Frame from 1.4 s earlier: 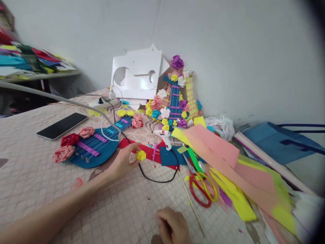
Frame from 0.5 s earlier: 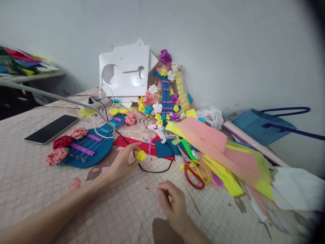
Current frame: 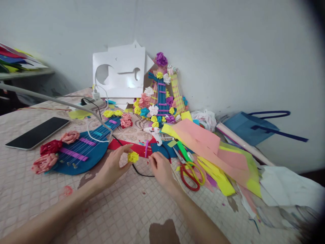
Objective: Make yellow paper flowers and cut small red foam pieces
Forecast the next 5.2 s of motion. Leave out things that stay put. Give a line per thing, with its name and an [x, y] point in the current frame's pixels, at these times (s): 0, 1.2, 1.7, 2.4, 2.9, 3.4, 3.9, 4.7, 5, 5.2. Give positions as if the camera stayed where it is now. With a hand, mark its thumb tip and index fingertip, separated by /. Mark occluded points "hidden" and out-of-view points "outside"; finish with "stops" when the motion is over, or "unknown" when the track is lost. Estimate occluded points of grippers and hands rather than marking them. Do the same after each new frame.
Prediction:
yellow paper flower: [133, 157] [132, 158] [135, 161] [134, 166] [126, 171] [127, 164] [127, 164] [128, 163] [129, 161] [130, 158]
small red foam piece: hidden hidden hidden hidden hidden hidden hidden [186, 149] [186, 157] [172, 180]
left hand: [130, 161]/[132, 147] [128, 161]/[131, 147] [133, 164]/[135, 150] [131, 168]/[136, 155] [121, 171]/[133, 158] [123, 165]/[131, 154] [123, 165]/[131, 154] [124, 164]/[132, 151] [125, 163]/[131, 150] [128, 160]/[133, 146]
right hand: [151, 158]/[150, 164] [193, 142]/[193, 148] [204, 165]/[203, 167] [197, 167]/[196, 169] [197, 166]/[195, 167] [178, 149]/[176, 150] [186, 148]/[182, 149] [184, 144]/[186, 147] [188, 152]/[188, 155] [177, 172]/[177, 174]

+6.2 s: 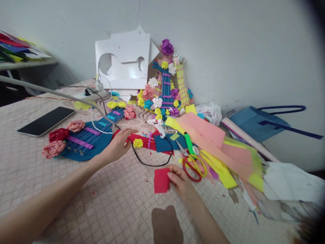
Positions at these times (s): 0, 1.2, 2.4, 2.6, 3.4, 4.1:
small red foam piece: [161, 180] [152, 175] [157, 175] [158, 178] [155, 174] [153, 203]
scissors with red and yellow handles: [191, 162] [194, 164] [179, 182] [177, 182] [179, 183] [175, 187]
left hand: [132, 142]/[140, 134] [157, 170]/[155, 168] [158, 176]/[153, 173] [159, 178]/[153, 175] [157, 171]/[154, 168] [165, 183]/[159, 189]
right hand: [167, 173]/[167, 177] [195, 165]/[197, 161] [168, 176]/[169, 173] [165, 178]/[169, 173] [167, 178]/[170, 174] [162, 181]/[167, 177]

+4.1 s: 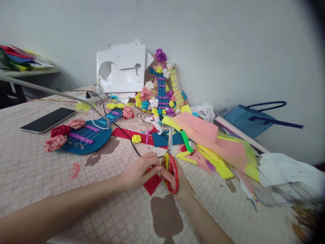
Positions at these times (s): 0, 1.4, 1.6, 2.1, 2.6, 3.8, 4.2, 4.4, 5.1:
small red foam piece: [152, 184] [152, 184] [152, 184] [152, 184] [152, 180] [155, 154] [151, 147] [150, 144] [153, 169]
scissors with red and yellow handles: [171, 167] [168, 167] [167, 168] [168, 167] [180, 163] [175, 166] [171, 171] [173, 173] [172, 174]
left hand: [162, 168]/[157, 175] [157, 168]/[160, 171] [153, 160]/[153, 165] [161, 169]/[155, 177] [153, 174]/[149, 169] [157, 148]/[149, 152] [152, 142]/[147, 144] [150, 138]/[147, 141] [155, 161]/[151, 161]
right hand: [160, 168]/[165, 165] [160, 169]/[164, 166] [158, 170]/[163, 166] [157, 170]/[164, 168] [168, 161]/[172, 161] [164, 167]/[169, 163] [166, 173]/[167, 165] [173, 166]/[171, 164] [183, 149]/[183, 150]

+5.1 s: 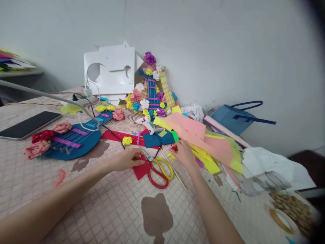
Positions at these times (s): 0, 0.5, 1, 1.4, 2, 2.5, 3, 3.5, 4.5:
small red foam piece: [174, 148] [178, 146] [155, 156] [148, 155] [141, 140] [140, 138] [146, 155] [153, 161] [148, 159]
scissors with red and yellow handles: [157, 168] [157, 168] [157, 168] [157, 168] [155, 170] [165, 166] [177, 152] [169, 159] [166, 160]
left hand: [145, 162]/[141, 162] [140, 156]/[142, 152] [151, 159]/[152, 150] [150, 156]/[145, 155] [140, 140]/[137, 142] [138, 139]/[135, 139] [146, 152]/[145, 151] [152, 159]/[151, 159] [150, 159]/[148, 156]
right hand: [173, 149]/[173, 149] [179, 144]/[180, 146] [162, 149]/[163, 151] [154, 156]/[156, 158] [158, 173]/[161, 165] [165, 167]/[167, 164] [168, 153]/[168, 154] [158, 159]/[161, 162] [158, 159]/[159, 158]

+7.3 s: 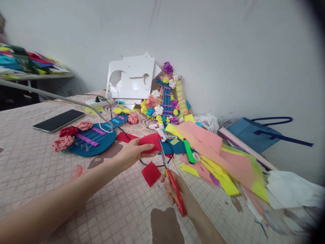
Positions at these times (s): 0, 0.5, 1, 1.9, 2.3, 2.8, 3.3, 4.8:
small red foam piece: [150, 142] [150, 143] [161, 168] [162, 166] [163, 169] [164, 167] [163, 169] [166, 166]
scissors with red and yellow handles: [171, 180] [170, 180] [183, 173] stops
left hand: [156, 146]/[156, 144] [155, 146]/[156, 144] [167, 166]/[165, 169] [166, 166]/[163, 165] [164, 158]/[161, 166] [166, 169]/[162, 170] [167, 169]/[164, 169] [164, 163]/[162, 165]
right hand: [165, 177]/[166, 185] [161, 179]/[167, 186] [168, 172]/[172, 172] [171, 170]/[173, 169] [170, 171]/[173, 171] [173, 167]/[173, 169] [170, 170]/[173, 169] [173, 169]/[175, 169]

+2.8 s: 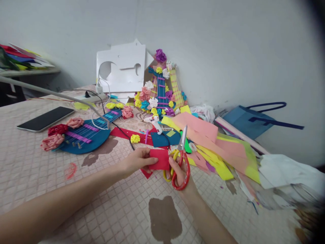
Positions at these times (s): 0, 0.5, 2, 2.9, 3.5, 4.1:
small red foam piece: [159, 159] [159, 161] [161, 158] [163, 166] [160, 168] [160, 166]
right hand: [169, 158]/[169, 160] [166, 161]/[169, 161] [169, 160]/[171, 160] [165, 162]/[168, 160] stops

